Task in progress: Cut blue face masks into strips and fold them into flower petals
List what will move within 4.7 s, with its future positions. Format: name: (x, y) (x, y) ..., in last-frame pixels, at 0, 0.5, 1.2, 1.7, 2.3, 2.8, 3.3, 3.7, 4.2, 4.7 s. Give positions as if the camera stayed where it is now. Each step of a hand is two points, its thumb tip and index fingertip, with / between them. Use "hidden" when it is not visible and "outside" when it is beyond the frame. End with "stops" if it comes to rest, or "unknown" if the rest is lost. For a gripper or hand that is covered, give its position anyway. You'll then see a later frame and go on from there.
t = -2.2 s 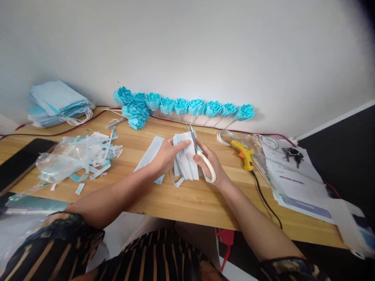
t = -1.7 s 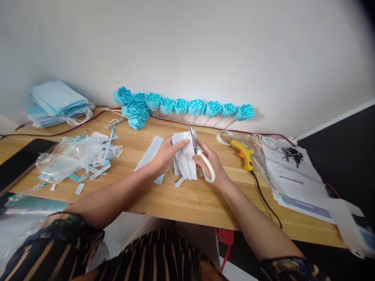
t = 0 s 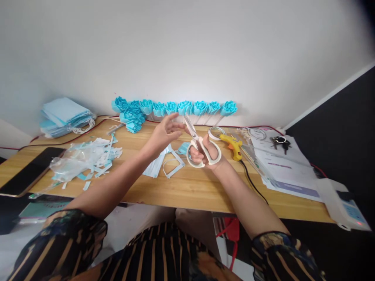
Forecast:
white-handled scissors: (198, 142) (206, 140) (199, 141) (201, 139) (201, 138) (206, 138) (210, 150) (215, 147) stops
blue and white pleated mask piece: (162, 154) (162, 154) (162, 154) (162, 154) (162, 154) (162, 154) (165, 136) (170, 142) (174, 134) (177, 135)
mask edge strip with ear loop: (174, 163) (174, 163) (180, 162) (85, 113) (100, 154) hidden hidden hidden hidden hidden
left hand: (185, 132)/(182, 114) (181, 134)/(179, 139) (179, 149)/(179, 152) (65, 88)/(67, 95) (73, 136)/(82, 130) (159, 152)/(163, 146) (169, 136)/(170, 138) (178, 123)/(178, 125) (173, 131)/(173, 138) (170, 132)/(167, 140)
right hand: (205, 133)/(189, 147) (213, 125)/(189, 133) (192, 135)/(193, 136) (195, 132)/(194, 134) (196, 132)/(195, 132) (200, 141)/(203, 131) (209, 147)/(209, 135) (177, 136)/(176, 136) (189, 123)/(182, 132) (192, 126)/(194, 137)

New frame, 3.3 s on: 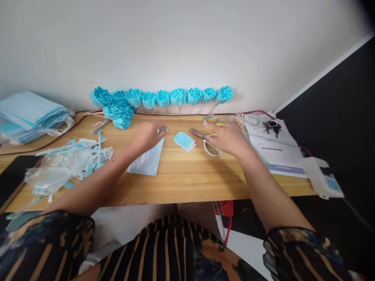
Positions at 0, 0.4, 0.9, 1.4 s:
white-handled scissors: (208, 141) (218, 140) stops
blue and white pleated mask piece: (161, 132) (173, 142) (175, 132) (177, 133)
left hand: (164, 130)/(165, 132) (175, 116)/(174, 118) (169, 126)/(169, 132) (166, 126)/(163, 135)
right hand: (206, 138)/(205, 125) (174, 130)/(172, 130) (186, 116)/(178, 125) (188, 118)/(191, 129)

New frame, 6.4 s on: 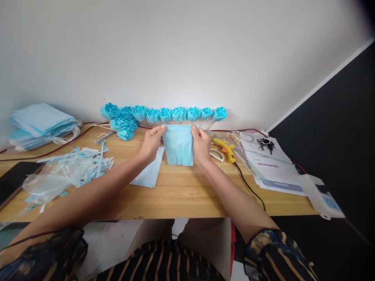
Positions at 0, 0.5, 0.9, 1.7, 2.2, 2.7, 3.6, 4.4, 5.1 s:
blue and white pleated mask piece: (178, 144) (179, 148) (171, 139) (174, 139) (175, 135) (175, 142) (175, 144) (175, 145) (170, 144)
left hand: (169, 125)/(166, 135) (175, 141)/(177, 145) (168, 136)/(169, 135) (166, 134)/(168, 129) (167, 137)/(168, 130) (166, 133)/(162, 136) (167, 134)/(166, 128) (166, 135)/(168, 131) (161, 131)/(163, 126)
right hand: (193, 126)/(198, 140) (195, 131)/(194, 143) (184, 137)/(184, 147) (186, 136)/(184, 133) (186, 137)/(185, 133) (189, 135)/(188, 137) (189, 134)/(189, 133) (189, 135)/(187, 135) (184, 136)/(184, 130)

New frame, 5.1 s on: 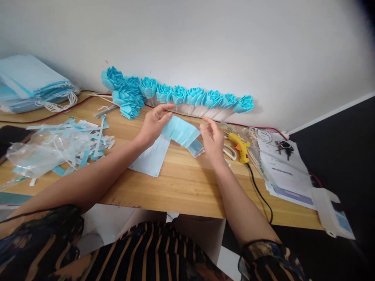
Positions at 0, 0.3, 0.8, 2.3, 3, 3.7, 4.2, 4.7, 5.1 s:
blue and white pleated mask piece: (180, 131) (181, 145) (187, 132) (199, 141) (186, 145) (175, 129) (181, 142) (181, 149) (181, 144)
left hand: (173, 114)/(176, 108) (187, 129)/(191, 119) (186, 125)/(188, 125) (191, 142)/(185, 148) (191, 133)/(185, 136) (171, 112)/(169, 121) (183, 128)/(180, 134) (184, 135)/(184, 138) (182, 130)/(181, 133)
right hand: (200, 124)/(200, 117) (182, 140)/(180, 134) (191, 130)/(190, 128) (215, 120)/(212, 125) (189, 131)/(192, 123) (168, 147)/(178, 153) (199, 124)/(188, 124) (185, 134)/(184, 129) (191, 131)/(187, 125)

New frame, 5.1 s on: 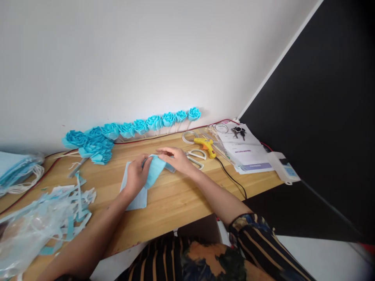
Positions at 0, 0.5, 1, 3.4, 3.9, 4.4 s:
blue and white pleated mask piece: (155, 169) (158, 175) (163, 165) (169, 170) (160, 174) (161, 172)
left hand: (151, 158)/(153, 159) (157, 160)/(159, 161) (155, 174)/(149, 182) (163, 266)/(171, 260) (168, 167)/(165, 161) (162, 160)/(161, 166)
right hand: (158, 157)/(155, 152) (157, 157)/(156, 159) (167, 146)/(166, 149) (162, 153)/(164, 155) (159, 158)/(160, 159) (161, 153)/(163, 156)

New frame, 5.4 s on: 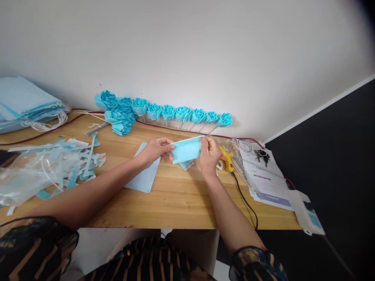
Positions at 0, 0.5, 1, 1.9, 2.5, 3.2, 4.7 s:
blue and white pleated mask piece: (187, 150) (188, 149) (188, 155) (174, 160) (174, 143) (169, 146) (169, 150)
left hand: (179, 146)/(174, 148) (178, 147)/(173, 149) (181, 159)/(175, 159) (182, 149)/(177, 151) (170, 131)/(165, 137) (168, 132)/(166, 137) (177, 143)/(172, 143)
right hand: (203, 137)/(200, 144) (203, 137)/(200, 143) (200, 137)/(197, 145) (183, 146)/(183, 139) (169, 156)/(175, 161) (169, 161)/(167, 158) (180, 145)/(178, 156)

